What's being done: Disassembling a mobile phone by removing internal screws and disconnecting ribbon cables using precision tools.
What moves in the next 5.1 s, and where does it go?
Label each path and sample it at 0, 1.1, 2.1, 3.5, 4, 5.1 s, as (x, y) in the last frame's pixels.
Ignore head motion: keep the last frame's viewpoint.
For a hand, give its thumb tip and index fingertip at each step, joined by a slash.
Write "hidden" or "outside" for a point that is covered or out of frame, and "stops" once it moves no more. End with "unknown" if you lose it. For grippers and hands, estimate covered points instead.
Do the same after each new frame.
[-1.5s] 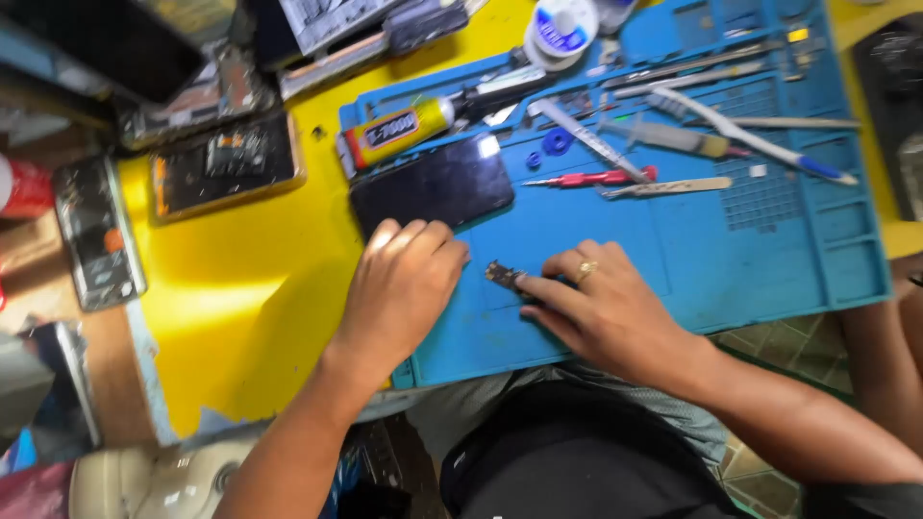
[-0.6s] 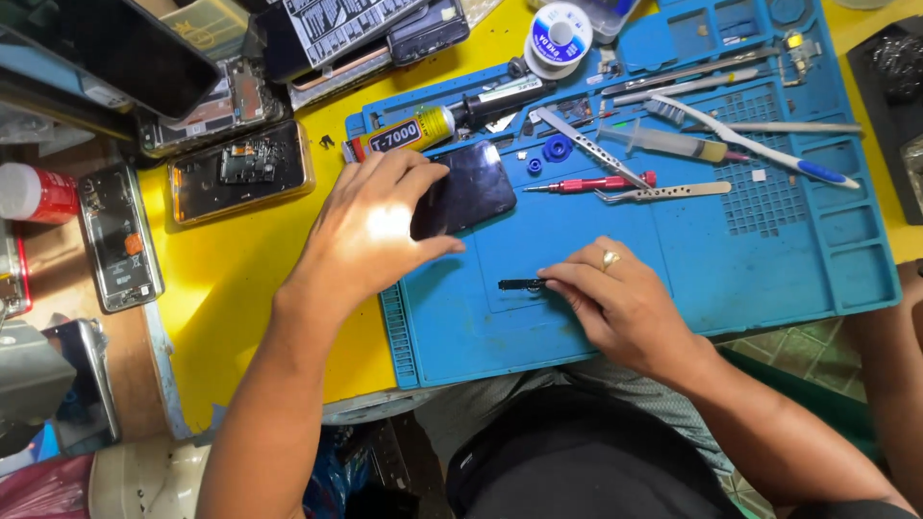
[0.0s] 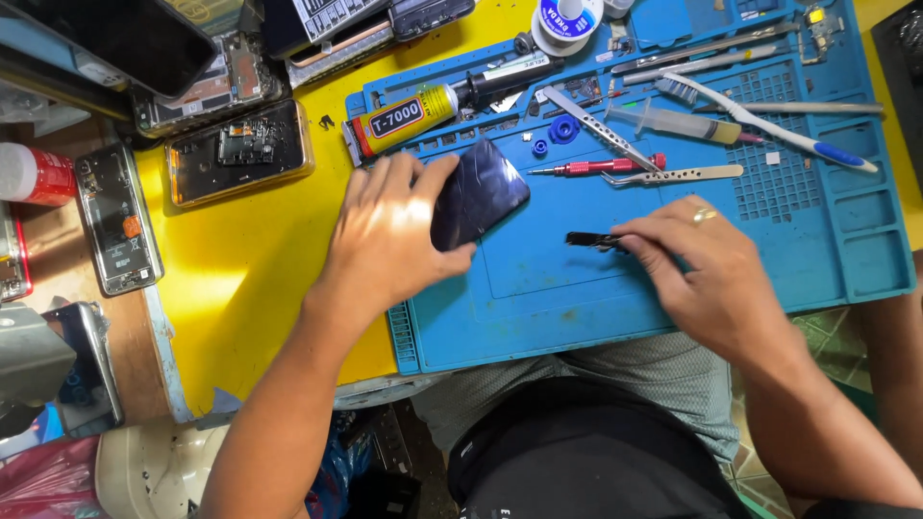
phone body with battery: (454, 205) (413, 245) (427, 281) (465, 273) stops
black phone back cover: hidden (482, 254) (523, 232) (539, 227) stops
small charging circuit board: (594, 241) (654, 220) (654, 220) (641, 214) (659, 220) (481, 334)
left hand: (471, 250)/(452, 159) (399, 235)/(424, 253) (393, 290)/(413, 264) (443, 303)/(426, 259) (427, 319)/(394, 274) (447, 342)/(450, 337)
right hand: (625, 243)/(615, 230) (471, 346)/(477, 326) (545, 305)/(532, 281) (647, 227)/(637, 218) (666, 215)/(668, 219) (505, 341)/(492, 329)

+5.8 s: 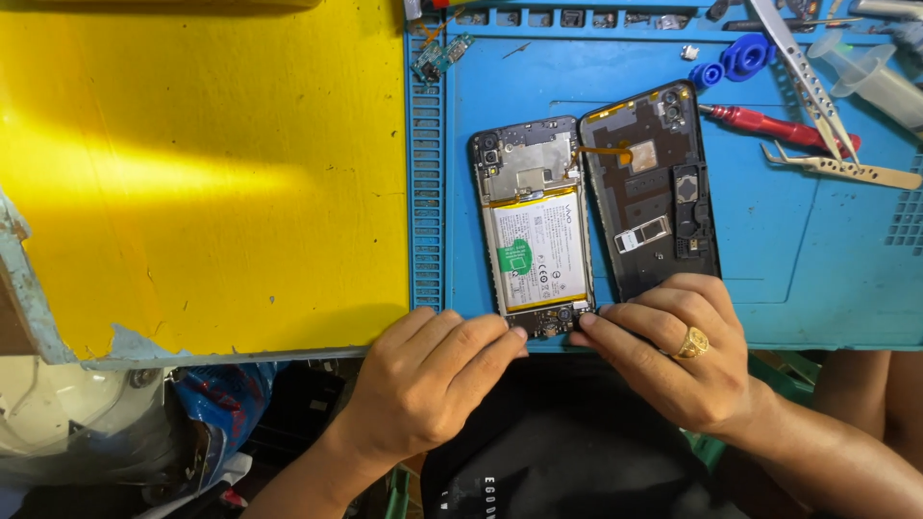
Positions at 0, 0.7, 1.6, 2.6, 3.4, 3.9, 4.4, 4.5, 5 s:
small charging circuit board: (549, 320) (556, 317) (539, 312) (537, 314) (572, 314) stops
straight metal tweezers: (805, 76) (805, 76) (805, 76) (805, 76) (805, 76) (805, 76) (860, 231) (871, 262) (768, 302)
left hand: (529, 343)/(518, 334) (534, 330)/(539, 325) (538, 330)/(552, 314) (521, 334)/(523, 322) (541, 328)/(537, 321) (543, 350)/(531, 341) (540, 337)/(521, 340) (548, 337)/(502, 356) (563, 308)/(486, 341)
right hand: (575, 333)/(590, 321) (604, 329)/(601, 309) (591, 323)/(583, 307) (592, 341)/(576, 313) (680, 295)/(676, 281) (907, 164)/(915, 159) (863, 167)/(899, 76) (853, 275)/(844, 231) (687, 316)/(681, 307)

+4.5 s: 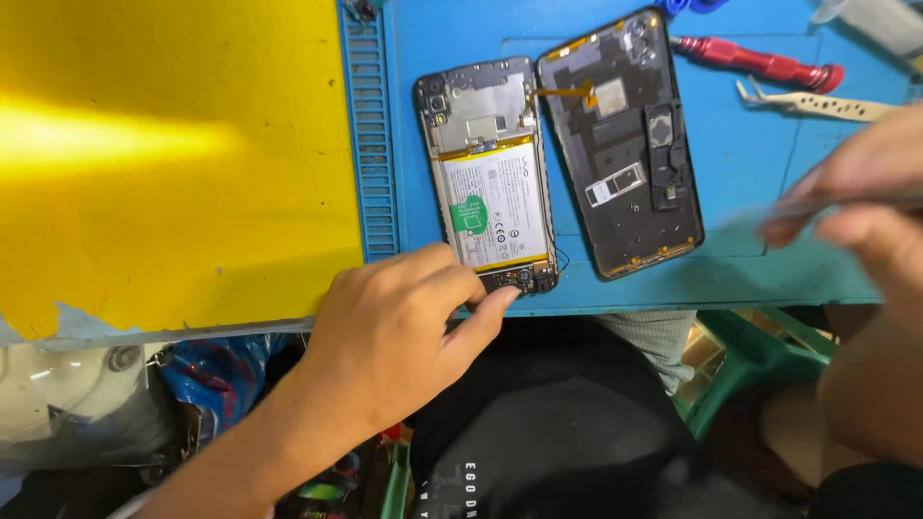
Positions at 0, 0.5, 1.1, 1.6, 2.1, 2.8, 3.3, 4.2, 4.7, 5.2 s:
straight metal tweezers: (851, 203) (735, 250) (722, 246) (709, 260) (679, 273) (670, 284) (667, 288) (672, 311) (678, 318) (670, 313)
left hand: (509, 299)/(462, 321) (529, 270)/(449, 307) (525, 270)/(454, 310) (526, 273)/(457, 306) (521, 271)/(468, 289) (527, 273)/(471, 292) (523, 269)/(475, 284) (530, 279)/(483, 269) (530, 278)/(480, 270) (520, 278)/(482, 274)
right hand: (834, 221)/(826, 173) (657, 272)/(647, 261) (659, 264)/(646, 258) (655, 274)/(639, 270) (611, 293)/(626, 274) (598, 296)/(613, 285) (596, 301)/(606, 287) (615, 323)/(610, 303) (606, 313)/(591, 283) (603, 310)/(591, 282)

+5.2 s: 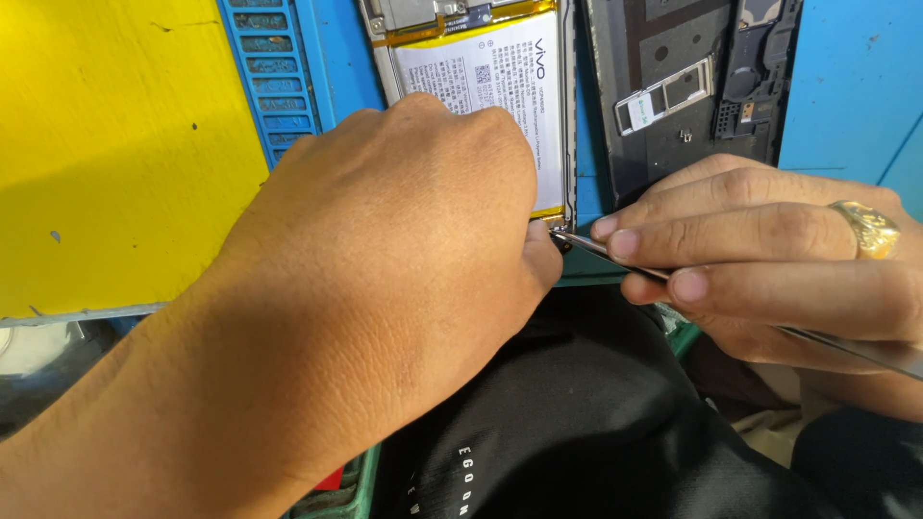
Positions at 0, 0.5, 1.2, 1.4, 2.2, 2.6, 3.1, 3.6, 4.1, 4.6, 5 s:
straight metal tweezers: (757, 314) (760, 316) (781, 301) (798, 294) (838, 276) (843, 274) (834, 261) (856, 161) (870, 160) (880, 156) (884, 162)
left hand: (522, 242)/(465, 233) (523, 242)/(469, 220) (540, 248)/(475, 210) (525, 239)/(462, 218) (529, 239)/(460, 236) (517, 227)/(463, 238) (516, 235)/(483, 214) (471, 225)/(517, 213) (489, 210)/(508, 220) (546, 197)/(460, 227) (543, 204)/(456, 255)
right hand: (638, 288)/(625, 249) (631, 292)/(619, 241) (654, 259)/(670, 249) (675, 254)/(683, 245) (714, 246)/(768, 258) (722, 245)/(765, 263) (720, 245)/(754, 257) (877, 166)/outside (884, 167)/outside (896, 165)/outside outside

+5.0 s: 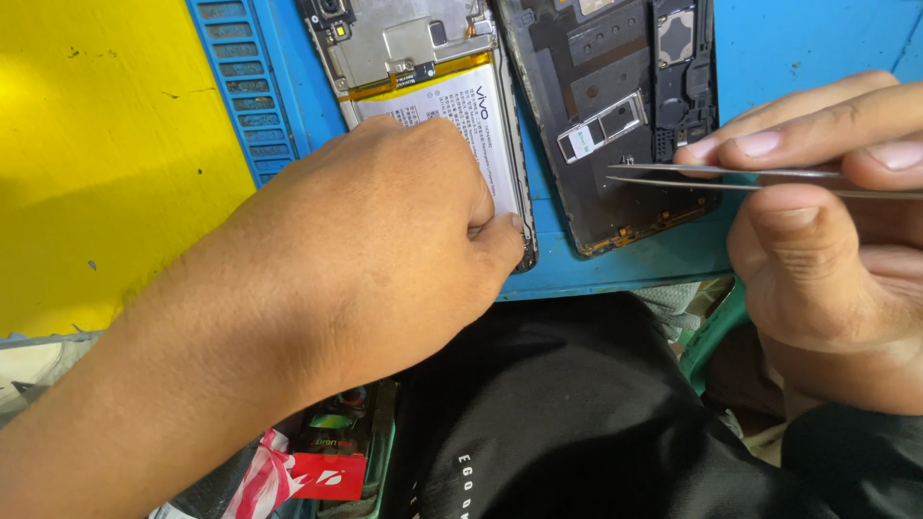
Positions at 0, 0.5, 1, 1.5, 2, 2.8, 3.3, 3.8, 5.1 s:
black speaker module: (682, 81) (682, 81) (682, 81) (682, 81) (682, 81) (682, 81) (682, 81) (682, 81) (775, 28)
straight metal tweezers: (786, 179) (793, 180) (801, 182) (807, 185) (817, 194) (829, 195) (857, 170) outside outside
left hand: (493, 224)/(421, 271) (491, 226)/(423, 274) (493, 221)/(442, 251) (500, 230)/(449, 259) (501, 237)/(435, 263) (511, 273)/(529, 313) (450, 261)/(467, 306) (442, 271)/(466, 316) (354, 407)/(361, 407)
right hand: (828, 198)/(891, 178) (824, 196)/(887, 176) (807, 189)/(876, 167) (800, 184)/(874, 164) (801, 188)/(881, 169) (820, 196)/(894, 171) outside/(899, 138) (917, 123)/outside (861, 61)/(865, 37)

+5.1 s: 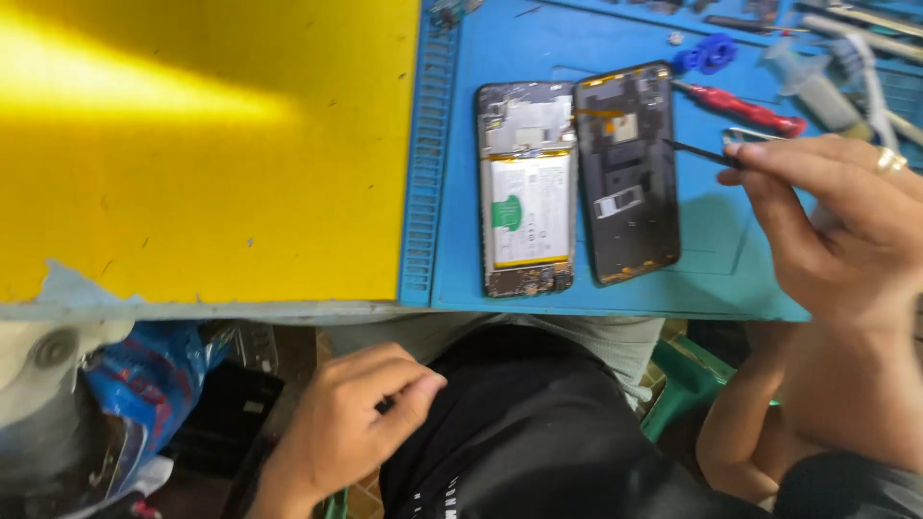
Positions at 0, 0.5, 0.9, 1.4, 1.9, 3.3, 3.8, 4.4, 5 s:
phone body with battery: (526, 190) (526, 190) (528, 179) (534, 170) (534, 175) (528, 177) stops
black speaker module: (707, 154) (587, 259) (538, 263) (523, 255) (526, 258) (528, 263) (526, 269) (535, 273) (535, 273)
left hand: (428, 376)/(424, 385) (563, 263)/(574, 235) (523, 281)/(514, 250) (486, 249)/(488, 252) (497, 247)/(505, 244) (508, 247)/(510, 241) (507, 247)/(510, 238) (510, 258)/(534, 257) (527, 287)/(566, 278)
right hand: (747, 167)/(747, 157) (622, 280)/(627, 254) (592, 294)/(566, 266) (597, 288)/(554, 267) (569, 282)/(544, 264) (571, 287)/(538, 263) (554, 289)/(536, 269) (588, 285)/(582, 281) (761, 200)/(763, 180)

